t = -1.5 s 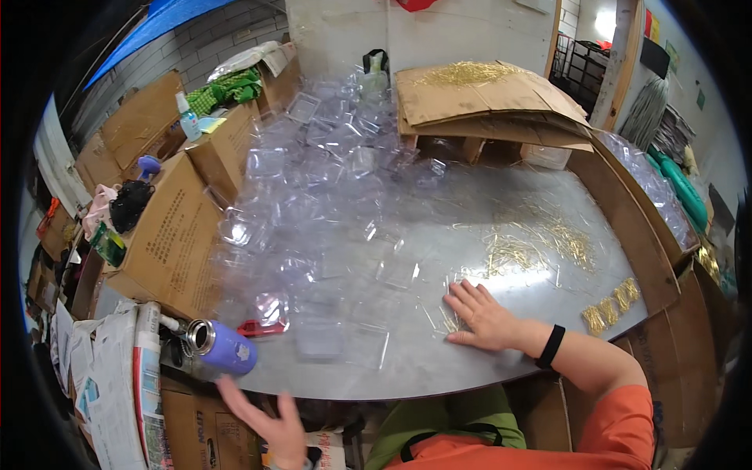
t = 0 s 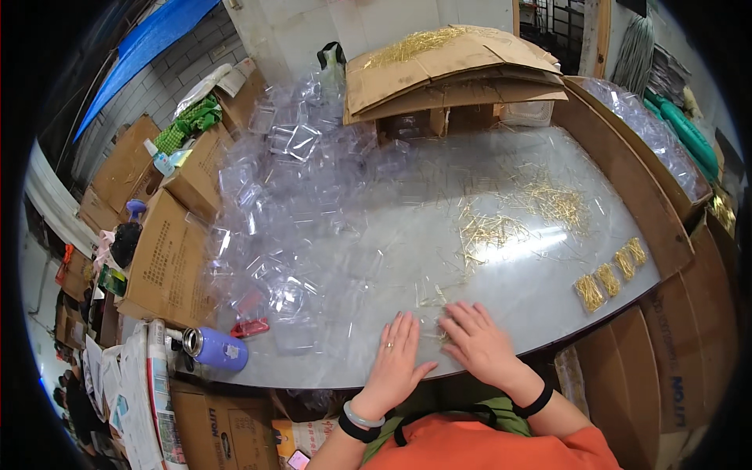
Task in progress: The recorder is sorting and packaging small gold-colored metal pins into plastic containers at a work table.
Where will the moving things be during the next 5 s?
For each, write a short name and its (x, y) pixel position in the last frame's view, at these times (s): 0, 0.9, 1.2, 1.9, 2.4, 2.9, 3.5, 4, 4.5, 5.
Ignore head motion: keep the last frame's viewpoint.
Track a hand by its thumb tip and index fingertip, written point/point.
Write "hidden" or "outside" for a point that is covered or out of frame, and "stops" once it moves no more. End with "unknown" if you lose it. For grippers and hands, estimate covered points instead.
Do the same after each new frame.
bunch of gold pins: (435, 320) (439, 336) (431, 339) (435, 333) (433, 333) (432, 335) (444, 347) (414, 350) (425, 341) (431, 344)
left hand: (434, 362)/(416, 320) (439, 354)/(422, 321) (440, 357)/(413, 314) (443, 349)/(414, 313) (442, 348)/(409, 312) (443, 356)/(419, 314) (441, 363)/(436, 324) (403, 371)/(389, 339) (416, 366)/(409, 332) (430, 357)/(421, 337)
right hand: (452, 340)/(447, 316) (446, 303)/(445, 276) (449, 345)/(439, 326) (413, 269)/(402, 262) (458, 285)/(449, 279) (440, 333)/(436, 310) (453, 365)/(453, 326) (436, 363)/(426, 336) (438, 357)/(436, 334) (438, 360)/(435, 332)

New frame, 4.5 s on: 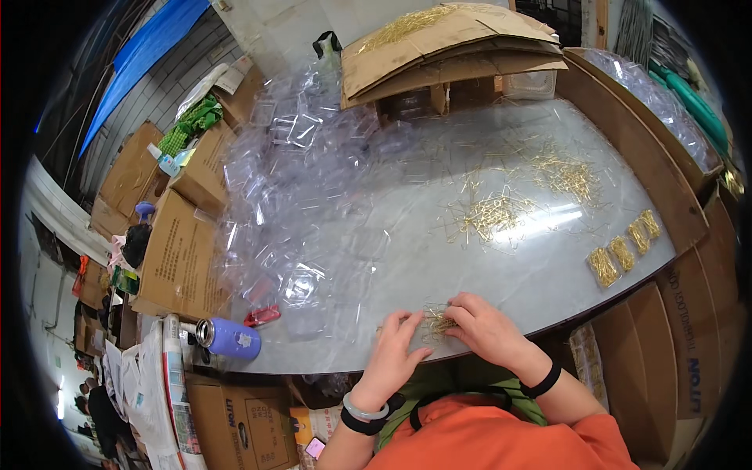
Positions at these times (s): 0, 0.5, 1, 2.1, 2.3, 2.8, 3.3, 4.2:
bunch of gold pins: (436, 321) (443, 324) (455, 325) (460, 322) (455, 321) (459, 325) (455, 320) (436, 325)
left hand: (428, 346)/(420, 312) (442, 337)/(432, 316) (451, 348)/(439, 304) (455, 337)/(453, 302) (452, 337)/(449, 302) (454, 338)/(452, 304) (450, 334)/(448, 299) (431, 344)/(422, 337)
right hand: (449, 337)/(447, 313) (450, 340)/(445, 311) (469, 315)/(464, 298) (468, 334)/(466, 298) (466, 321)/(463, 287) (484, 321)/(477, 289) (464, 323)/(456, 290) (453, 339)/(446, 313)

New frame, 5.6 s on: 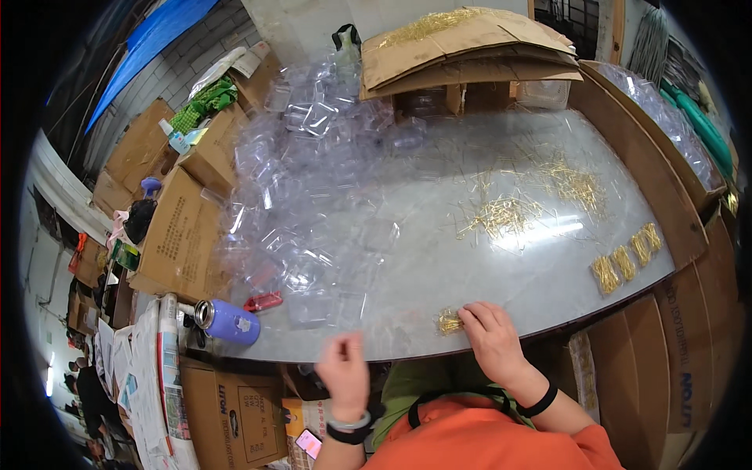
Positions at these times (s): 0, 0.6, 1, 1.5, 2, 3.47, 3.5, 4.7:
bunch of gold pins: (450, 321) (449, 325) (440, 333) (426, 384) (426, 335) (446, 328) (446, 326) (428, 325)
clear plastic container: (350, 309) (376, 329) (437, 378) (429, 386) (428, 338) (444, 329) (445, 327) (427, 326)
left hand: (360, 334)/(359, 338) (357, 343)/(361, 350) (415, 375)/(417, 382) (409, 382)/(410, 382) (410, 340)/(402, 313) (441, 342)/(432, 312) (441, 342)/(432, 312) (424, 337)/(419, 310)
right hand: (473, 331)/(463, 311) (475, 333)/(460, 313) (464, 341)/(449, 322) (452, 388)/(435, 375) (446, 336)/(430, 324) (465, 319)/(461, 302) (465, 319)/(462, 303) (429, 312)/(434, 306)

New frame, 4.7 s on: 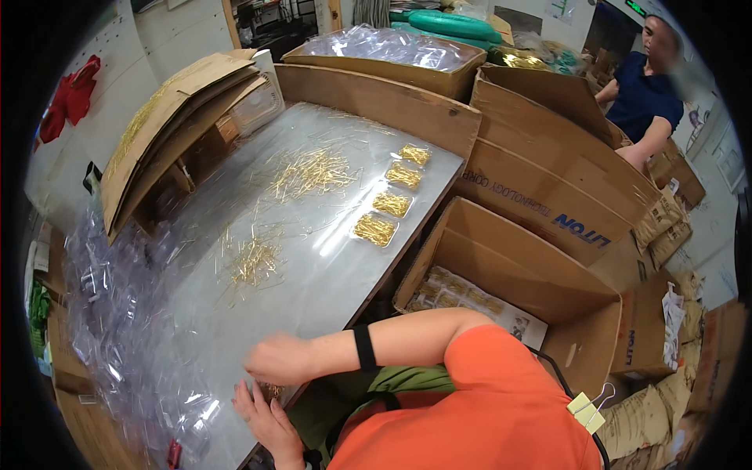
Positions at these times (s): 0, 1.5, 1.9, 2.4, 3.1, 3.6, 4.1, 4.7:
bunch of gold pins: (270, 389) (271, 390) (259, 389) (227, 407) stops
clear plastic container: (270, 390) (272, 391) (259, 391) (227, 407) stops
bunch of gold pins: (254, 261) (254, 261) (254, 261) (254, 279) (254, 308) (261, 329) (265, 337) (271, 342)
left hand: (272, 401)/(253, 383) (291, 396)/(265, 380) (275, 399)/(249, 384) (294, 413)/(275, 397) (328, 379)/(278, 359) (330, 380)/(277, 359) (325, 379)/(274, 361) (315, 358)/(261, 342)
right hand: (263, 378)/(262, 370) (274, 375)/(268, 369) (276, 354)/(266, 345) (287, 313)/(271, 278) (290, 346)/(274, 308) (293, 350)/(273, 321) (287, 349)/(275, 331) (304, 337)/(293, 331)

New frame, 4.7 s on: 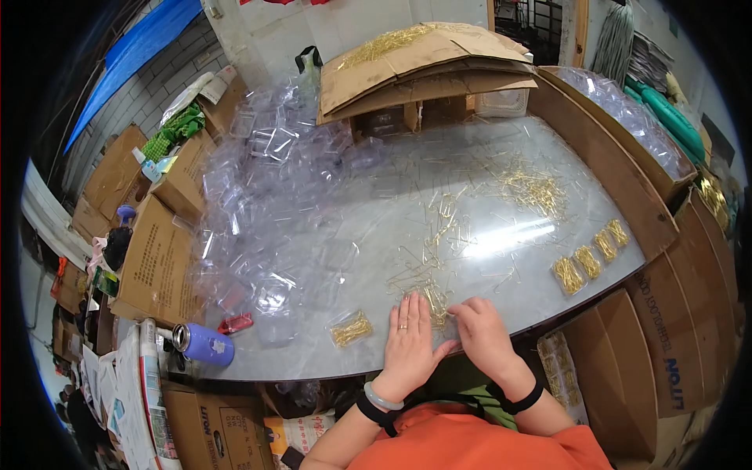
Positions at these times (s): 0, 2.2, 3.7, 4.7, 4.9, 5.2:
bunch of gold pins: (434, 305) (425, 322) (421, 323) (423, 327) stops
left hand: (452, 341)/(421, 298) (403, 344)/(404, 326) (420, 340)/(418, 309) (420, 346)/(414, 313) (424, 348)/(414, 314) (426, 348)/(420, 315)
right hand: (460, 319)/(456, 309) (488, 259)/(476, 252) (433, 332)/(431, 310) (435, 332)/(433, 310) (450, 334)/(449, 317) (442, 332)/(435, 321)

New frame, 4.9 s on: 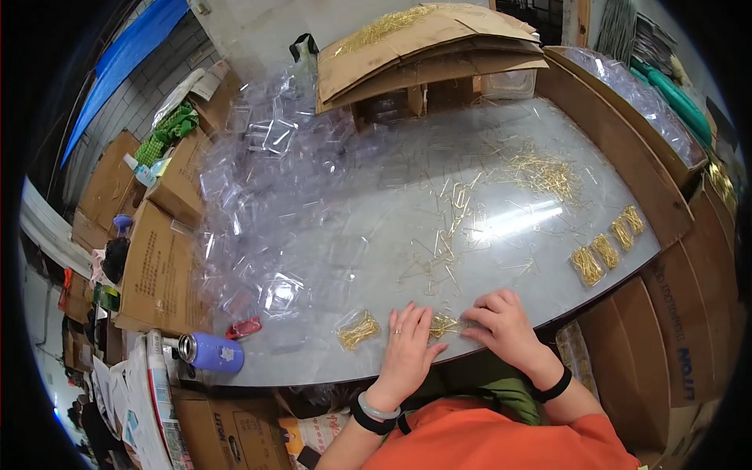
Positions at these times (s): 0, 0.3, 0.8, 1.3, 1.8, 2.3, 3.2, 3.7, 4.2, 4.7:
bunch of gold pins: (442, 325) (444, 328) (441, 330) (436, 327) (430, 329) (437, 324) (454, 319) (451, 323) (449, 325) (456, 339)
left hand: (442, 345)/(431, 309) (444, 344)/(437, 311) (441, 343)/(435, 308) (425, 347)/(422, 297) (431, 345)/(411, 308) (434, 339)/(428, 307) (446, 343)/(439, 307) (442, 340)/(443, 314) (439, 342)/(439, 318) (443, 349)/(449, 332)
right hand: (469, 330)/(468, 312) (461, 328)/(453, 317) (454, 336)/(448, 308) (440, 344)/(436, 307) (443, 336)/(440, 317) (445, 332)/(437, 306) (473, 316)/(472, 296) (467, 329)/(464, 318) (521, 278)/(521, 256) (497, 307)/(483, 289)

